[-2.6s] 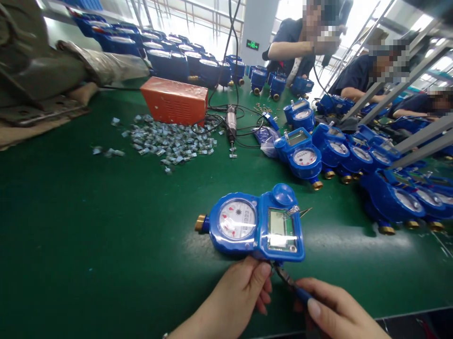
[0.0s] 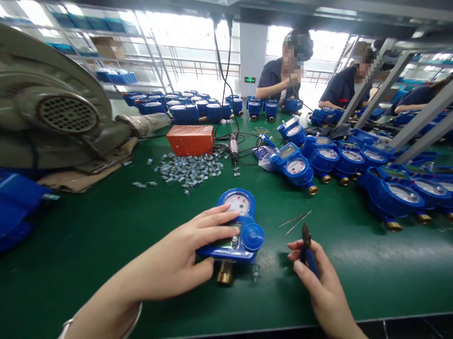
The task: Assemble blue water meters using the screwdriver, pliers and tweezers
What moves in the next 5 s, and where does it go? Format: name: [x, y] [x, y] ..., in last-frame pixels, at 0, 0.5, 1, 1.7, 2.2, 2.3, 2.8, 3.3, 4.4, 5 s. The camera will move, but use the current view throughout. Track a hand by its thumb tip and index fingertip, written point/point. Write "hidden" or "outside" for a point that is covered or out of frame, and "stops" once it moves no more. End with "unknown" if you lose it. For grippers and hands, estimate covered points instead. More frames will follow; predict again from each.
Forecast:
blue water meter: [235, 231] [227, 232] [227, 232] [227, 232] [227, 232] [227, 232] [227, 232] [239, 239] [232, 234] [234, 228]
blue-handled cutting pliers: [308, 250] [270, 288] [277, 301] [276, 288] [280, 295] [283, 299] [290, 308] [273, 247] [291, 228] [341, 234]
small clear wire seal: [256, 273] [256, 273] [252, 274] [246, 277] [245, 277] [245, 277] [243, 279] hidden hidden hidden
left hand: [207, 255]/[242, 235] [216, 289]/[222, 270] [236, 303]/[251, 282] [230, 302]/[247, 283] [227, 307]/[246, 286] [228, 306]/[247, 287] [229, 297]/[245, 287] [235, 296]/[251, 290] [177, 209]/[175, 188] [238, 256]/[221, 225]
right hand: [298, 266]/[295, 247] [263, 313]/[260, 275] [267, 331]/[259, 298] [269, 307]/[269, 306] [279, 314]/[273, 310] [282, 318]/[275, 314] [287, 326]/[279, 313] [252, 268]/[262, 233] [279, 239]/[287, 217] [310, 231]/[305, 216]

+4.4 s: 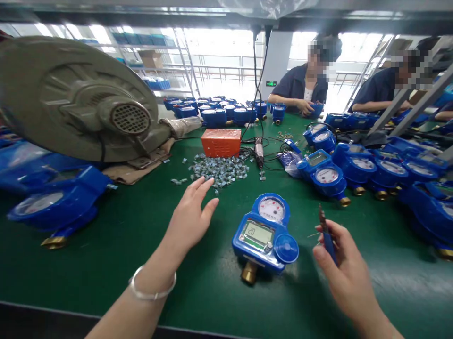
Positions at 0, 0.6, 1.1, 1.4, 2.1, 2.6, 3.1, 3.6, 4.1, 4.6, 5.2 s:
blue water meter: [265, 234] [267, 228] [271, 232] stops
blue-handled cutting pliers: [326, 235] [376, 249] stops
brass tweezers: [314, 235] [314, 235] [321, 247] [312, 306] [323, 314] [310, 299] [305, 293] [302, 287] [291, 274] [303, 281] [310, 283]
left hand: [217, 204]/[215, 184] [273, 256]/[259, 223] [277, 290]/[254, 255] unknown
right hand: [315, 245]/[321, 223] [342, 241]/[336, 224] [332, 252]/[325, 247] [327, 315]/[312, 319] [310, 314]/[304, 308] [293, 291]/[292, 284] [294, 291]/[291, 281] [289, 288]/[279, 282] [288, 276]/[284, 288] [295, 280]/[287, 272] [298, 284]/[290, 277]

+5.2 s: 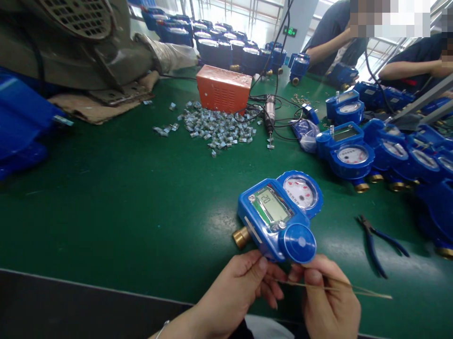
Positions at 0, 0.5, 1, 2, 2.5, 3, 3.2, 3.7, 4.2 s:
blue water meter: [280, 214] [280, 213] [279, 214] [273, 212] [273, 215] [270, 221] [270, 221] [271, 221] [271, 217]
brass tweezers: [335, 286] [325, 269] [320, 277] [359, 226] [346, 253] [334, 245] [328, 248] [312, 232] [312, 217]
left hand: [274, 258]/[284, 272] [274, 258]/[279, 281] [270, 259]/[281, 268] [268, 253]/[266, 253] [279, 259]/[277, 267] [274, 257]/[279, 268] [272, 252]/[280, 270] [275, 251]/[281, 272] [273, 254]/[291, 274]
right hand: [306, 274]/[298, 266] [303, 263]/[295, 271] [301, 274]/[295, 272] [345, 220]/[327, 219] [313, 247]/[304, 249] [300, 249]/[291, 251] [292, 248]/[285, 258] [289, 240]/[285, 252] [295, 224]/[289, 240]

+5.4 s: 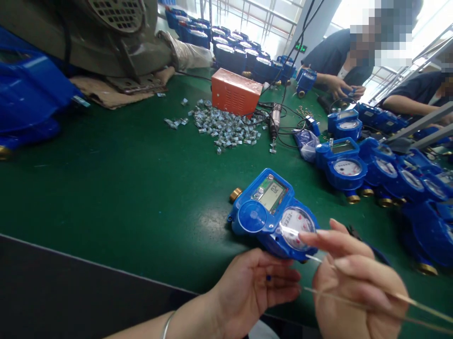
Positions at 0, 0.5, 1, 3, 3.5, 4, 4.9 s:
blue water meter: [272, 215] [272, 215] [272, 215] hidden hidden [313, 214] [311, 220]
brass tweezers: [375, 301] [402, 315] [379, 234] hidden hidden [410, 263] [377, 249]
tiny blue plug: [268, 278] [267, 283] outside hidden hidden hidden hidden
left hand: [278, 256]/[294, 263] [277, 266]/[294, 273] outside unknown
right hand: [369, 278]/[338, 268] [390, 294]/[364, 286] [370, 229]/[352, 226] unknown

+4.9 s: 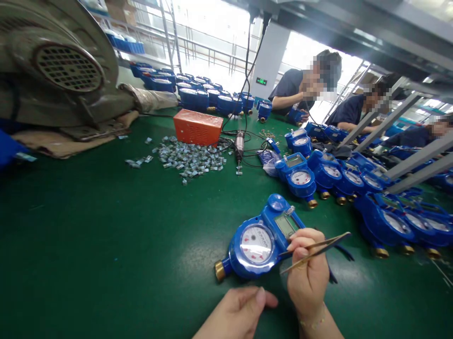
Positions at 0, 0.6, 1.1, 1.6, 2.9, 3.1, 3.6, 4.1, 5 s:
brass tweezers: [316, 250] [313, 245] [315, 246] [316, 261] [296, 232] [299, 234] [303, 232] [324, 252] [349, 260]
right hand: [301, 250]/[289, 251] [299, 247]/[287, 249] [298, 247]/[289, 251] [293, 255]/[285, 258] [285, 238]/[277, 247] [288, 238]/[280, 246] [290, 238]/[282, 245] [302, 254]/[288, 258] [329, 258]/[317, 254]

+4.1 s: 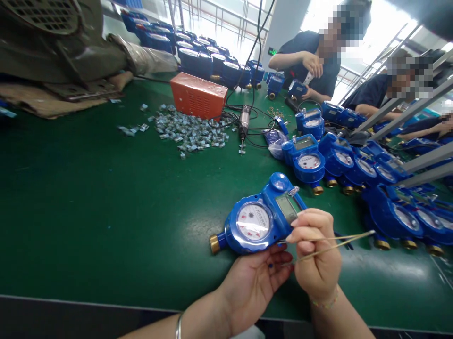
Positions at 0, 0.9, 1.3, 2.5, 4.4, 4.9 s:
brass tweezers: [331, 244] [353, 253] [332, 235] [328, 237] hidden [318, 227]
left hand: [275, 248]/[283, 248] [279, 261]/[284, 250] [298, 243]/[298, 232] [294, 237]/[300, 236] stops
right hand: [305, 244]/[288, 245] [331, 248]/[318, 242] [316, 230]/[306, 227] [310, 232]/[302, 231] unknown

